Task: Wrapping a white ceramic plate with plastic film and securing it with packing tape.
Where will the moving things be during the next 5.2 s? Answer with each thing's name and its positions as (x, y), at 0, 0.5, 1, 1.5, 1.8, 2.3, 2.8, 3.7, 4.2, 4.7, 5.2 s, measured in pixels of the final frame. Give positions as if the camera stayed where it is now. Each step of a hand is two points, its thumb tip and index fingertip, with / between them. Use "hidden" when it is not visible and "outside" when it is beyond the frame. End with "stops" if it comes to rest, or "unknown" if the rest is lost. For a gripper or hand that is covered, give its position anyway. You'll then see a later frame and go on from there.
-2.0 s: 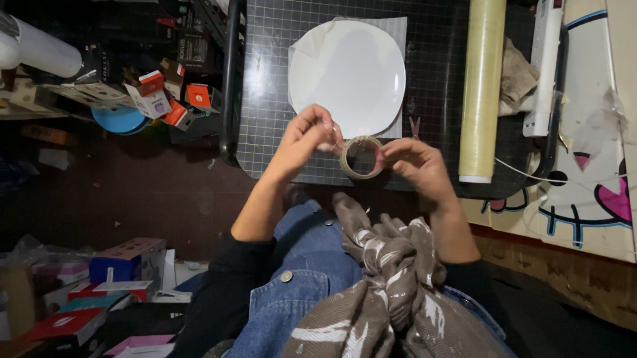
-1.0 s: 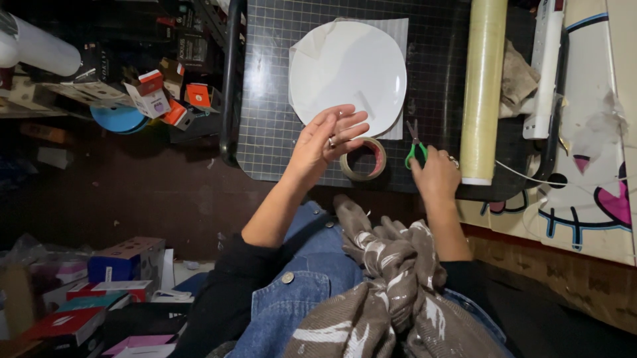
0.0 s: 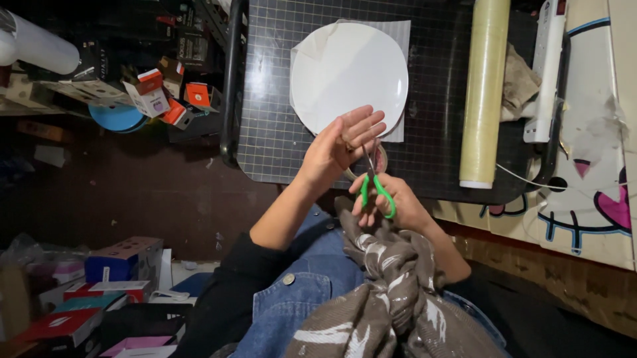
green-handled scissors: (373, 181) (374, 171) (382, 169) (393, 177) (387, 201) (410, 186) (413, 184) (413, 190) (430, 156) (439, 145) (439, 145)
strip of clear tape: hidden hidden (350, 129) (357, 126) (347, 123) (346, 122) (359, 129) (364, 116) (380, 122) (391, 127) (416, 68)
strip of clear tape: (348, 123) (351, 133) (333, 127) (333, 131) (324, 124) (318, 122) (310, 109) (298, 114) (289, 113) (308, 105) (335, 114)
left hand: (337, 118)/(367, 107) (342, 126)/(369, 115) (326, 118)/(342, 130) (323, 114)/(342, 125) (313, 109)/(335, 116) (305, 104)/(337, 108) (293, 110)/(357, 124) (276, 117)/(364, 110) (269, 116)/(356, 100) (290, 108)/(373, 104) (329, 108)/(358, 98)
right hand: (381, 199)/(355, 185) (369, 190)/(362, 178) (373, 189)/(370, 179) (398, 204)/(379, 186) (402, 232)/(369, 213) (425, 219)/(391, 197) (433, 206)/(394, 199) (428, 214)/(387, 199) (429, 172)/(432, 160) (399, 122)/(394, 118) (424, 70)/(426, 61)

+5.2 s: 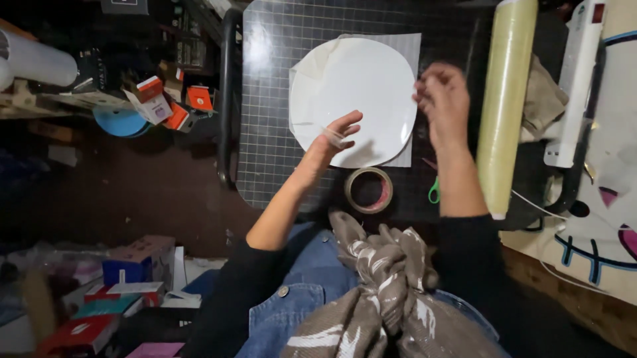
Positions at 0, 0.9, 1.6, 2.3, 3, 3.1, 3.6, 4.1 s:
thin white wrapping sheet: (409, 45) (395, 59) (399, 69) (408, 75) (401, 78) stops
strip of clear tape: (422, 78) (408, 30) (410, 43) (411, 80) (402, 84) stops
strip of clear tape: (331, 136) (373, 122) (383, 112) (386, 124) stops
left hand: (324, 134)/(357, 115) (381, 125)/(379, 87) (388, 116)/(381, 81) (388, 125)/(374, 92) (385, 132)/(372, 93) stops
right hand: (430, 82)/(433, 70) (407, 72)/(409, 45) (412, 88)/(413, 51) (432, 72)/(422, 75) (409, 73)/(413, 75) (406, 74)/(412, 76) (402, 79)/(411, 80) (399, 79)/(410, 78)

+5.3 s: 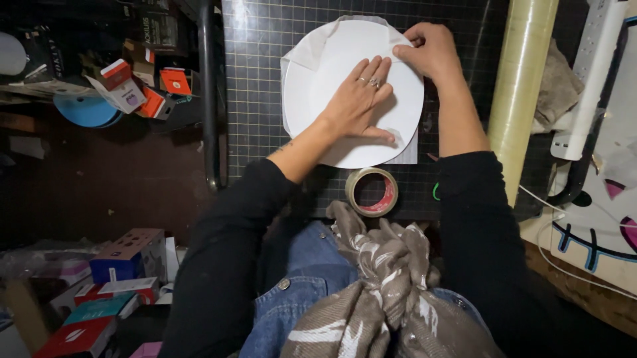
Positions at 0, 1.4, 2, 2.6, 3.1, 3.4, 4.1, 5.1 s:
strip of clear tape: (394, 136) (393, 137) (393, 136) (394, 133) (390, 99) (381, 96) (376, 160) (373, 167)
left hand: (398, 141)/(380, 91) (395, 142)/(385, 90) (393, 139)/(389, 85) (394, 137)/(384, 85) (389, 104)/(374, 70) (382, 103)/(356, 49) (373, 159)/(348, 121) (369, 186)/(364, 176)
right hand: (399, 53)/(405, 41) (395, 61)/(405, 35) (396, 58)/(405, 39) (397, 39)/(404, 36) (389, 64)/(406, 26) (405, 72)/(409, 55) (373, 171)/(392, 141) (393, 150)/(394, 151)

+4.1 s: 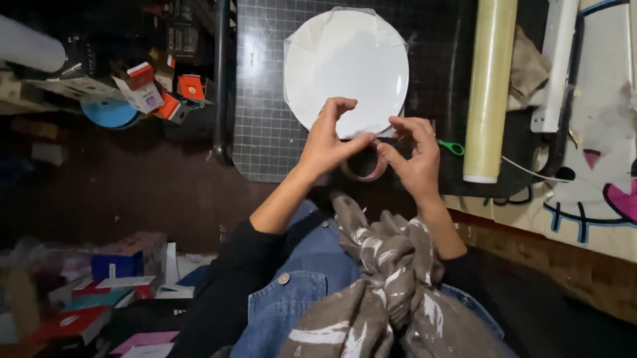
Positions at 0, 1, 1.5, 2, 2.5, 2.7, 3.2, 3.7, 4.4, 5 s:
roll of packing tape: (363, 162) (363, 162) (356, 159) (404, 132) (428, 90) stops
strip of clear tape: (376, 139) (374, 148) (352, 140) (351, 139) (365, 148) (346, 138) (337, 141) (340, 147) (360, 144) (361, 148)
left hand: (374, 138)/(351, 106) (370, 157)/(365, 147) (348, 147)/(341, 142) (346, 144)/(337, 128) (348, 156)/(339, 129) (346, 142)/(338, 121) (333, 128)/(345, 116) (338, 132)/(348, 119) (345, 140)/(344, 118) (348, 149)/(342, 116)
right hand: (374, 147)/(390, 120) (393, 138)/(394, 139) (353, 191)/(367, 132) (383, 147)/(428, 103) (409, 103)/(452, 67) (405, 107)/(414, 84) (360, 164)/(379, 125) (365, 155)/(378, 128) (374, 153)/(385, 124) (373, 154)/(392, 125)

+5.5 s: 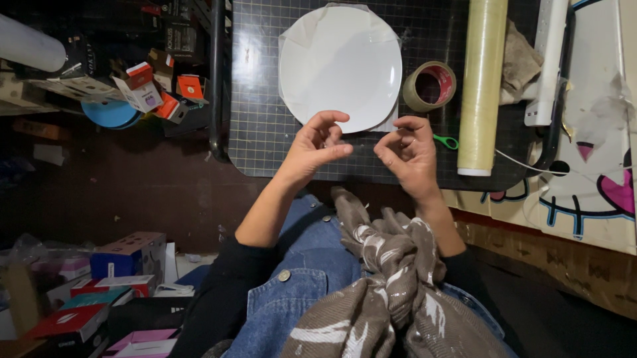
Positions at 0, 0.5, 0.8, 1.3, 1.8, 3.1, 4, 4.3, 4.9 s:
thin white wrapping sheet: (383, 31) (383, 31) (389, 123) (383, 110) (371, 113) (363, 123) (371, 127) (366, 126) (359, 121)
strip of clear tape: (366, 147) (422, 139) (428, 133) (429, 134) (395, 125) (393, 88) (367, 92) (372, 114) hidden
left hand: (351, 150)/(344, 115) (359, 152)/(354, 126) (388, 130)/(390, 128) (384, 117)/(372, 116) (373, 116)/(362, 114) (359, 132)/(359, 120) (369, 154)/(367, 117) (379, 157)/(367, 105) (367, 143)/(348, 82)
right hand: (375, 150)/(397, 124) (439, 136)/(459, 116) (449, 135)/(471, 116) (447, 136)/(469, 117) (406, 121)/(420, 101) (387, 89)/(403, 76) (368, 85)/(380, 61) (376, 121)/(373, 95) (361, 122)/(360, 95)

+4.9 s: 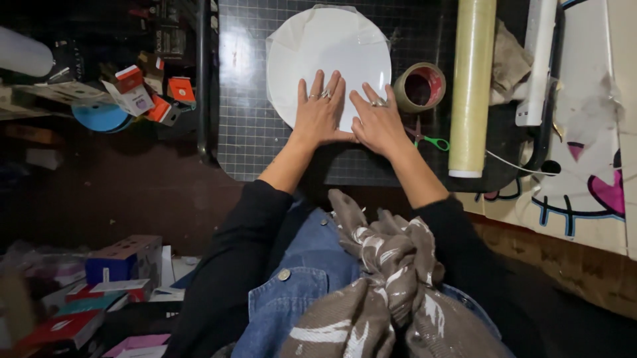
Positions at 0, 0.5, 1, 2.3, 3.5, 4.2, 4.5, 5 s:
right hand: (355, 121)/(353, 93) (365, 126)/(359, 102) (366, 134)/(359, 111) (358, 140)/(352, 118) (355, 115)/(351, 87) (367, 142)/(367, 115) (374, 149)/(370, 126) (399, 146)/(400, 131)

